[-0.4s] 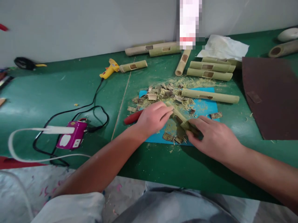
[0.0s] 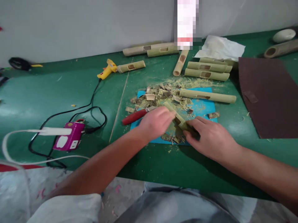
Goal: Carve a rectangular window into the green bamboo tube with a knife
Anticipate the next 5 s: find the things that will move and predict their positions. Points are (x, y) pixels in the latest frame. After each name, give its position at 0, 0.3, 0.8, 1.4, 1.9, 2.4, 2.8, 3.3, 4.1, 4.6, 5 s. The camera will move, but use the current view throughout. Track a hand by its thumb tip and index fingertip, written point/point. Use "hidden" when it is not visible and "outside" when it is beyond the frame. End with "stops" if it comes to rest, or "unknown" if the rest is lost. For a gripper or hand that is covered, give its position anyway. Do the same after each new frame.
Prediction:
left hand: (174, 115)/(174, 115) (174, 118)/(175, 118) (176, 120)/(177, 119) (175, 120)/(176, 120) (172, 115)/(172, 116) (170, 111)/(171, 112) (177, 121)/(177, 122) (175, 120)/(176, 121) (169, 111)/(169, 113) stops

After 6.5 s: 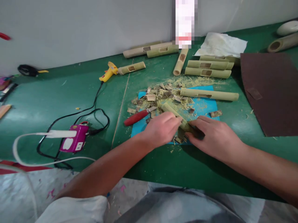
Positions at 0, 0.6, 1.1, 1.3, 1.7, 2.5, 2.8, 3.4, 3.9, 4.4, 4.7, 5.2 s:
small folded sandpaper piece: hidden hidden hidden hidden hidden hidden hidden (163, 100) (166, 102) (168, 102) (166, 100) (161, 112)
left hand: (178, 121)/(179, 119) (171, 111)/(172, 112) (170, 111)/(172, 110) (170, 112)/(172, 111) (169, 110)/(171, 110) (169, 111)/(171, 112) (169, 112)/(170, 112) (173, 115)/(167, 96) (174, 116)/(171, 99) (171, 115)/(171, 99) (173, 115)/(170, 98) (169, 109)/(171, 108)
right hand: (190, 132)/(192, 131) (190, 130)/(189, 127) (190, 131)/(189, 128) (190, 131)/(189, 128) (190, 131)/(189, 127) (190, 131)/(189, 128) (190, 131)/(189, 128) (191, 130)/(188, 122) (188, 131)/(190, 127) (187, 131)/(188, 128) (189, 128)/(190, 126) (190, 127)/(191, 123)

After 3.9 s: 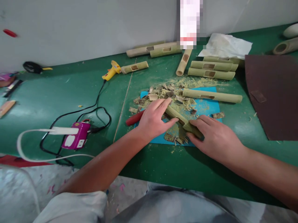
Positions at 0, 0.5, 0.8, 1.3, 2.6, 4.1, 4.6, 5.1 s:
small folded sandpaper piece: (169, 102) (170, 102) (169, 101) (163, 112) hidden hidden hidden hidden
left hand: (176, 117)/(173, 99) (173, 116)/(173, 99) (175, 115)/(173, 98) (171, 110)/(173, 109) (174, 110)/(174, 112) (175, 112)/(175, 112) stops

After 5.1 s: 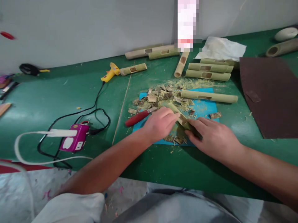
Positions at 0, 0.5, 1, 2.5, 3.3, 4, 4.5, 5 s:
left hand: (173, 113)/(174, 113) (174, 112)/(175, 112) (174, 112)/(175, 112) (172, 118)/(178, 112) (173, 117)/(178, 112) (170, 112)/(173, 107) (169, 110)/(171, 105) (168, 111)/(172, 105)

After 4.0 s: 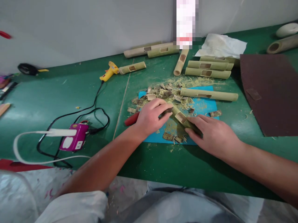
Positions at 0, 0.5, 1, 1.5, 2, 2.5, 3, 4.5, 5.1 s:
small folded sandpaper piece: (167, 111) (164, 111) (164, 112) (164, 110) (165, 108) (160, 107) (161, 108) hidden hidden
left hand: (170, 112)/(173, 106) (169, 109)/(171, 104) (168, 110)/(172, 104) (169, 110)/(171, 105) (167, 110)/(170, 104) (166, 108)/(166, 104) (166, 108)/(169, 106) (170, 110)/(173, 107) (173, 114)/(176, 112)

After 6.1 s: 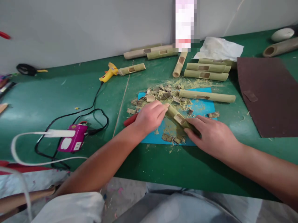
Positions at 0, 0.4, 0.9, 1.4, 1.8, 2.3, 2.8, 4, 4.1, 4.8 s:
green bamboo tube with rectangular window: (180, 119) (179, 120) (179, 119) (179, 119) (179, 119) (179, 119) (179, 120) (155, 90) (148, 85) (122, 71)
small folded sandpaper piece: hidden hidden (158, 112) (157, 111) (158, 111) (158, 111) (171, 102) (138, 84) (129, 80) (101, 68)
blue mat: (173, 116) (173, 116) (173, 116) (173, 116) (173, 116) (173, 116) (173, 116) (169, 117) (167, 116) (158, 110)
long bamboo tube with narrow slot: (207, 96) (207, 96) (207, 96) (207, 96) (207, 96) (207, 96) (207, 96) (207, 96) (207, 96) (188, 87)
red-handled knife: (131, 120) (131, 120) (131, 120) (131, 120) (131, 120) (131, 120) (131, 120) (131, 120) (131, 120) (117, 120)
pile of bamboo chips and shavings: (163, 96) (163, 96) (163, 96) (163, 96) (163, 96) (163, 96) (163, 96) (163, 96) (163, 96) (154, 97)
left hand: (170, 115)/(173, 113) (168, 114)/(172, 111) (164, 109)/(167, 106) (163, 107)/(165, 106) (164, 108)/(166, 106) (164, 108)/(166, 106) (167, 117)/(175, 102) (141, 102)/(137, 87) (136, 99)/(129, 83) (114, 89)/(100, 71)
right hand: (188, 129)/(188, 126) (188, 130)/(188, 127) (188, 129)/(188, 126) (188, 130)/(188, 127) (188, 130)/(188, 126) (188, 130)/(188, 126) (188, 129)/(187, 123) (188, 137)/(192, 142) (189, 134)/(192, 138) (186, 102)/(191, 108)

